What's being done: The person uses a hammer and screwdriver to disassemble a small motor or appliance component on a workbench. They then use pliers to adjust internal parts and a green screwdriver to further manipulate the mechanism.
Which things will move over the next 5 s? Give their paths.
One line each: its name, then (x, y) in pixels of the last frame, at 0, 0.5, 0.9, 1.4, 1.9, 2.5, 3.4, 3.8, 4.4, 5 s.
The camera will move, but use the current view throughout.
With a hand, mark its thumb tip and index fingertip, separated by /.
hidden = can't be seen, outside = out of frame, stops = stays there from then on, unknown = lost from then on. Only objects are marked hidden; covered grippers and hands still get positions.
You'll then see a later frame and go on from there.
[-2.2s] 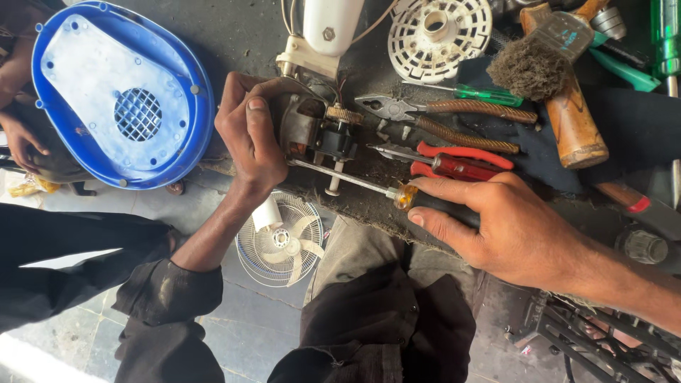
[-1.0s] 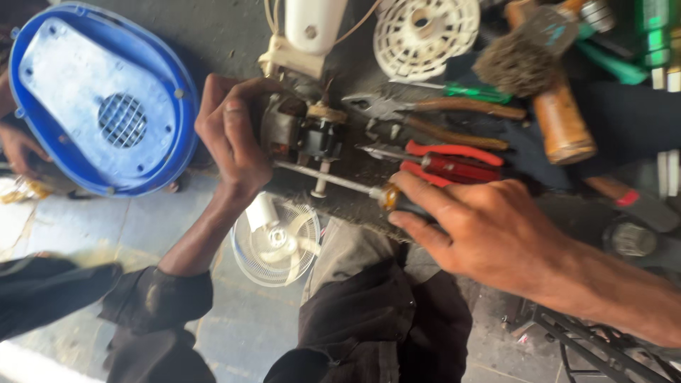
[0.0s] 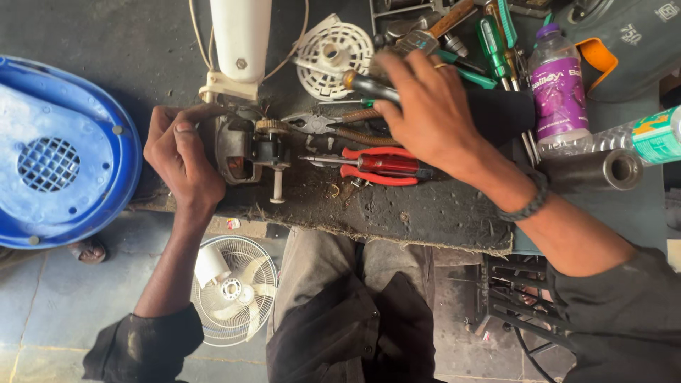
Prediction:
black and amber handled screwdriver: (351, 81) (308, 94) (308, 94) (308, 94) (308, 94) (308, 94) (307, 67) (303, 71) (264, 126) (264, 126)
large green screwdriver: (500, 66) (500, 66) (493, 50) outside (250, 59) (33, 89) (90, 89) (116, 74) (119, 79) (174, 89)
brown-handled combination pliers: (343, 126) (343, 126) (343, 126) (343, 126) (343, 126) (343, 126) (343, 126) (329, 119) (428, 59) (409, 117)
fan motor on white stand: (247, 147) (243, 145) (240, 144) (229, 146) (191, 146) (213, 150) (222, 152) (226, 152) (221, 152) (229, 160)
left hand: (181, 121)/(213, 105) (176, 116)/(208, 99) (176, 116)/(204, 100) (165, 108)/(188, 99) (289, 166)/(298, 120) (177, 150)/(173, 132) (180, 147)/(172, 125) (184, 141)/(179, 120) (184, 141)/(179, 122) (205, 146)/(205, 124)
right hand: (380, 105)/(380, 60) (463, 68)/(471, 49) (493, 67)/(511, 45) (525, 4)/outside (304, 87)/(303, 27) (328, 150)/(324, 138) (356, 127)/(366, 104) (348, 117)/(349, 98) (429, 63)/(420, 32) (409, 154)/(395, 111)

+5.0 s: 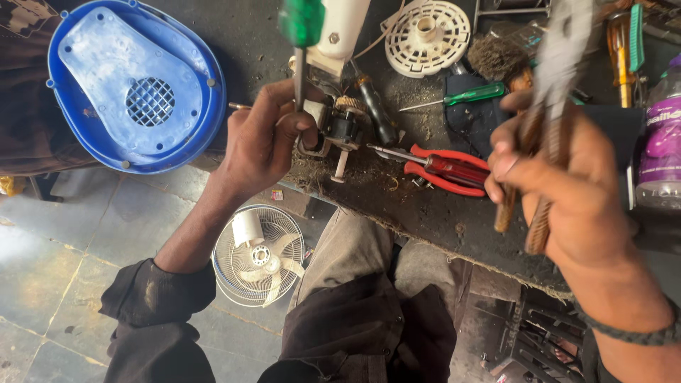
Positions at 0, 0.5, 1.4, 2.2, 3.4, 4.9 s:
large green screwdriver: (301, 40) (361, 33) (406, 51) (409, 53) (445, 87) (365, 29)
brown-handled combination pliers: (548, 112) (503, 150) (599, 162) (624, 161) (620, 275) (625, 190)
fan motor on white stand: (328, 122) (322, 121) (295, 117) stops
left hand: (301, 106)/(307, 85) (307, 99)/(328, 97) (333, 118)/(346, 120) (336, 120)/(349, 120) (349, 131)/(363, 126) (317, 107)/(338, 108)
right hand: (516, 158)/(508, 109) (483, 219)/(477, 140) (548, 210)/(567, 123) (555, 195)/(604, 128) (576, 184)/(625, 121) (561, 204)/(591, 182)

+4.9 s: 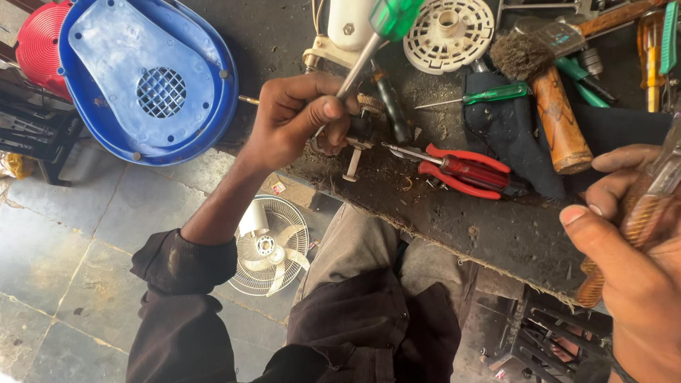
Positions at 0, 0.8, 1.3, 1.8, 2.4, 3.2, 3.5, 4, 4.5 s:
large green screwdriver: (385, 28) (442, 72) (439, 67) (393, 45) (447, 88) (452, 89) (460, 109) (388, 32) (360, 10)
brown-handled combination pliers: (649, 202) (641, 279) (648, 275) (653, 272) (654, 274) (658, 276) (660, 178) (545, 201) (602, 185)
left hand: (333, 105)/(353, 107) (351, 131)/(365, 123) (343, 120)/(359, 119) (331, 115)/(351, 115) (351, 132)/(368, 123) (356, 133)/(372, 124) (361, 142)/(372, 133) (343, 121)/(356, 119) (323, 101)/(344, 100)
right hand: (575, 211)/(606, 191) (596, 194)/(624, 217) (590, 205)/(618, 229) (605, 201)/(632, 224) (602, 168)/(627, 189) (602, 169)/(625, 190) (575, 197)/(603, 210) (532, 203)/(553, 191) (542, 221)/(565, 190)

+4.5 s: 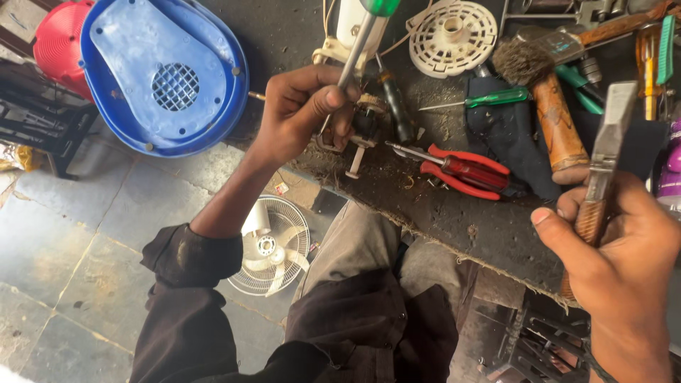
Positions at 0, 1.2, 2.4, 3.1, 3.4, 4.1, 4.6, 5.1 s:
large green screwdriver: (375, 13) (447, 62) (448, 69) (422, 15) (414, 9) (454, 46) (491, 185) (514, 173)
brown-handled combination pliers: (599, 186) (612, 180) outside (489, 138) (487, 133) (500, 142) stops
left hand: (335, 96)/(355, 98) (359, 121)/(371, 119) (359, 119)/(373, 116) (350, 96)/(365, 92) (346, 91)/(364, 91) (448, 117)/(449, 111) (403, 200)/(419, 184) (344, 72)/(341, 68)
right hand: (541, 221)/(564, 191) (543, 213)/(567, 168) (538, 203)/(561, 156) (489, 143)/(497, 120) (466, 170)/(476, 153) (448, 179)/(467, 158) (498, 178)/(521, 160) (507, 182)/(533, 175)

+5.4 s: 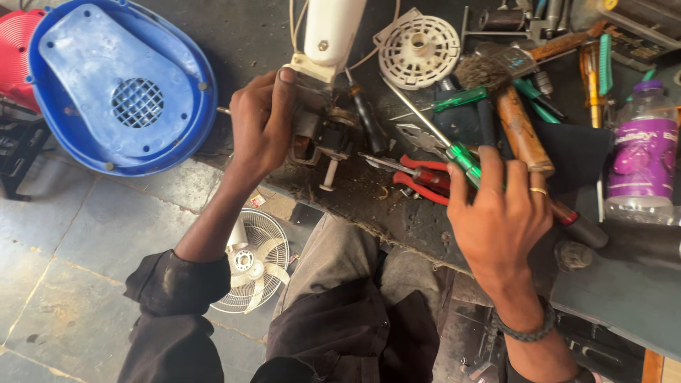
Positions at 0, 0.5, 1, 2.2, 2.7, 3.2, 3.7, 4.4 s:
black and amber handled screwdriver: (361, 103) (361, 103) (363, 96) (397, 182) (395, 192) (396, 183) (399, 179) (400, 179)
large green screwdriver: (458, 154) (425, 150) stops
fan motor on white stand: (316, 130) (302, 129) (299, 131) (299, 125) (306, 127) (302, 127) (299, 124) (297, 125)
left hand: (285, 71)/(300, 99) (261, 72)/(304, 92) (263, 72)/(304, 95) (261, 81)/(301, 104) (265, 81)/(303, 108) (259, 84)/(299, 110) stops
right hand: (451, 167)/(478, 156) (366, 154)/(384, 131) (381, 123)/(395, 115) (472, 202)/(457, 191) (433, 212)/(423, 190) (431, 204)/(421, 186) (437, 191)/(425, 180) (440, 192)/(428, 181)

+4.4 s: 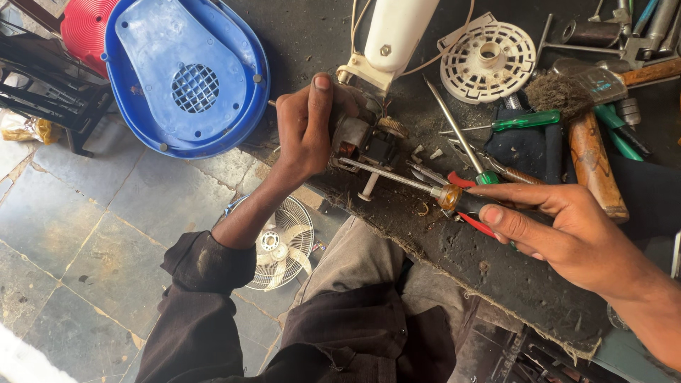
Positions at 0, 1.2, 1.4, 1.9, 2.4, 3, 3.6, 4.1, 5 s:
black and amber handled screwdriver: (451, 198) (435, 211) (440, 209) (511, 130) (479, 139) stops
red-handled cutting pliers: (455, 186) (455, 186) (455, 186) (455, 186) (461, 181) (458, 171) (591, 85) (623, 184) (388, 195)
left hand: (317, 81)/(349, 111) (298, 85)/(326, 110) (302, 82)/(331, 109) (313, 77)/(338, 102) (304, 75)/(338, 100) (305, 74)/(338, 102) (312, 74)/(342, 105) (301, 68)/(336, 97) (300, 72)/(337, 100)
right hand: (491, 215)/(476, 199) (453, 234)/(460, 200) (469, 229)/(476, 193) (506, 184)/(519, 163) (447, 212)/(462, 189) (449, 182)/(464, 175) (621, 130)/(614, 130) (626, 161)/(626, 173) (387, 216)/(398, 232)

